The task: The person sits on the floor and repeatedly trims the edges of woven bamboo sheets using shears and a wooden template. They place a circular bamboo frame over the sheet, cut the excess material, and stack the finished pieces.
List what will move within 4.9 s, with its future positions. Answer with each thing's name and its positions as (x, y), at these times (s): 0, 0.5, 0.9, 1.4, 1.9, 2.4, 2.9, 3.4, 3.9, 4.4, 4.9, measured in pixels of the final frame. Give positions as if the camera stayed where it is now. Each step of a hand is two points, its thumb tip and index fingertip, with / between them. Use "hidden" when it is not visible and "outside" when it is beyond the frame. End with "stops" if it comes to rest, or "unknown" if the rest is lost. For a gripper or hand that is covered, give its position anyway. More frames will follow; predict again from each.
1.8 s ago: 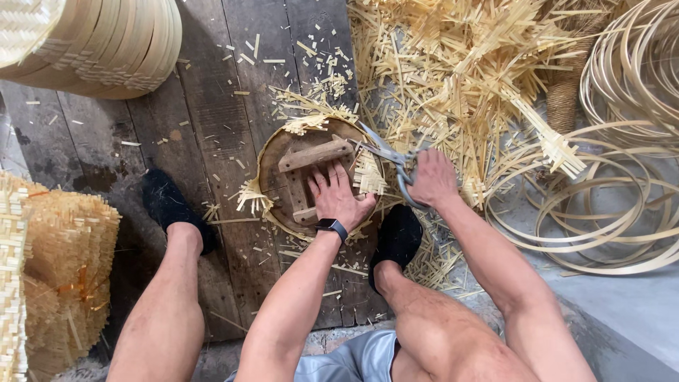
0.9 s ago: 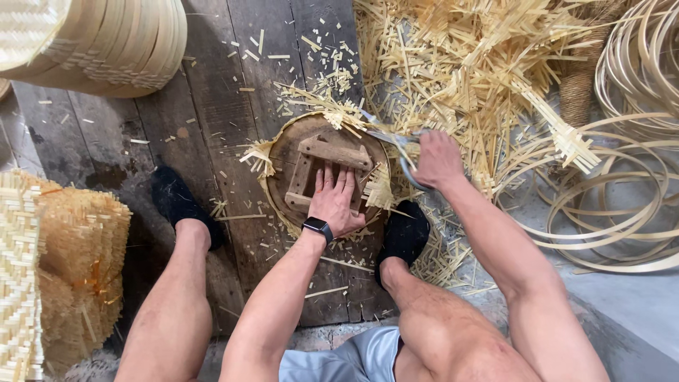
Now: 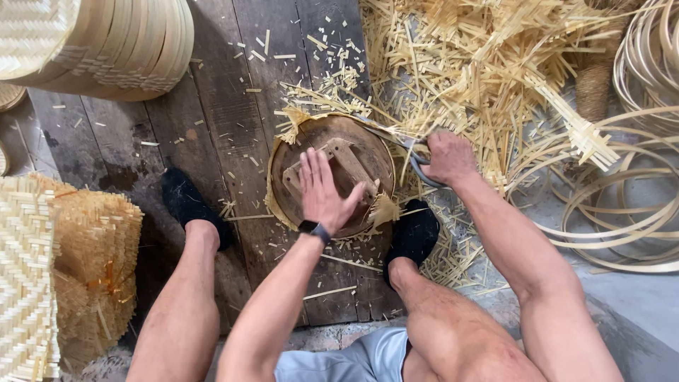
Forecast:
large metal shears: (407, 143) (400, 135) (409, 183) (420, 163) (415, 149) (417, 138) (412, 154) (402, 148) (387, 143) (385, 139) (382, 139)
round wooden template with handle: (331, 175) (331, 172) (330, 175) (334, 179) (334, 179) (333, 181) (329, 183) (330, 185) (331, 186) stops
round woven bamboo tray: (330, 175) (329, 172) (328, 175) (332, 179) (332, 179) (332, 180) (328, 182) (329, 184) (331, 185) (333, 186) (334, 190)
left hand: (363, 184)/(315, 147) (377, 176)/(324, 139) (379, 208)/(327, 145) (377, 167)/(318, 146) (369, 202)/(350, 152) (357, 213)/(361, 164) (366, 164)/(317, 170) (373, 188)/(329, 164) (373, 204)/(339, 167) (365, 218)/(346, 172) (352, 235)/(353, 186)
right hand: (418, 160)/(436, 148) (413, 155)/(431, 147) (410, 203)/(432, 191) (424, 178)/(443, 168) (428, 158)/(443, 154) (427, 152)/(446, 150) (415, 169)/(440, 152) (407, 159)/(428, 146) (400, 157)/(418, 141) (410, 144)/(417, 136) (403, 149)/(417, 138)

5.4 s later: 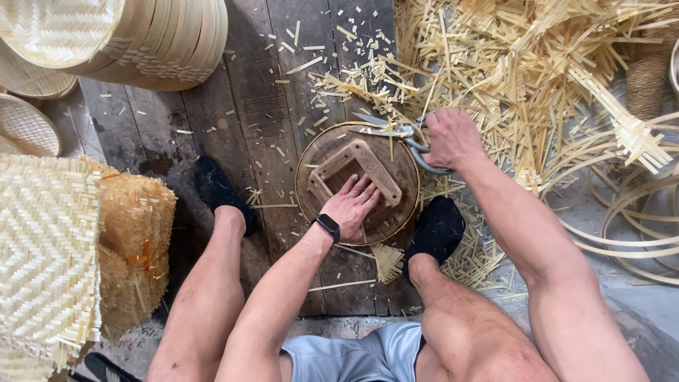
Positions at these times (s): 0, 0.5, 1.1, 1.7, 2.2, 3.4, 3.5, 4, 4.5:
large metal shears: (408, 132) (412, 137) (491, 112) (477, 113) stops
round wooden template with handle: (356, 184) (356, 189) (359, 185) (361, 188) (349, 192) (355, 150) (356, 152) (353, 145) (401, 190)
round woven bamboo tray: (356, 184) (356, 189) (359, 187) (361, 189) (351, 191) (358, 149) (358, 151) (345, 125) (279, 120)
left hand: (360, 222)/(379, 188) (344, 228)/(376, 204) (359, 124)/(357, 126) (363, 122)/(354, 125) (302, 165)/(299, 163) (334, 207)/(333, 208) (335, 206)/(333, 207) (334, 186)/(313, 173) (212, 146)/(240, 141)
right hand: (430, 148)/(443, 132) (428, 153)/(445, 136) (475, 155)/(512, 129) (411, 173)/(415, 174) (414, 188)/(416, 183) (416, 174)/(419, 173) (415, 175)/(418, 173) (388, 134)/(367, 124) (452, 160)/(420, 156)

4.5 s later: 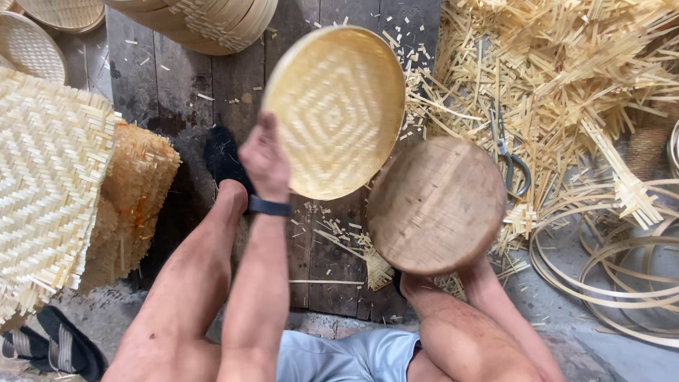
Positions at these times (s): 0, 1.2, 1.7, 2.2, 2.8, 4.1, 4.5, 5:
round wooden template with handle: (436, 206) (353, 152) stops
round woven bamboo tray: (334, 112) (396, 122) outside outside outside stops
square woven bamboo sheet: (37, 180) (37, 180) (37, 180) (37, 180) outside (352, 169) (368, 145) (372, 136)
left hand: (267, 121)/(287, 124) (366, 203)/(382, 185) outside outside (141, 166)/(48, 113) (354, 236)/(360, 221) (392, 232)/(401, 219) (309, 150)/(275, 133)
right hand: (481, 189)/(447, 179) (428, 207)/(429, 209) (429, 209)/(430, 211) (431, 208)/(433, 211) (438, 206)/(439, 207) (442, 180)/(447, 172) (430, 165)/(436, 159) (367, 188)/(371, 149)

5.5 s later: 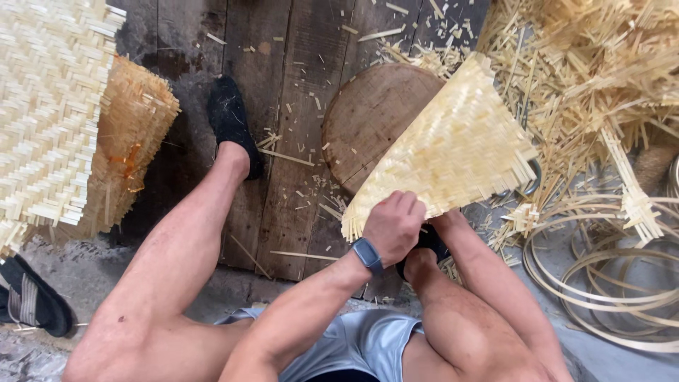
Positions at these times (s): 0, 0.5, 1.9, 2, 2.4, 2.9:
square woven bamboo sheet: (451, 149) (405, 127) (408, 154) stops
thin bamboo hoop: hidden hidden outside (638, 200) (501, 202) (457, 201)
left hand: (418, 212)/(416, 210) (325, 136)/(316, 123) (446, 128)/(470, 134) (437, 121)/(474, 130) (345, 122)/(359, 143) (341, 123)/(345, 153)
right hand: (389, 178)/(401, 136) (390, 183)/(399, 140) (613, 325)/(610, 319) (572, 342)/(586, 329) outside (632, 180)/(609, 221)

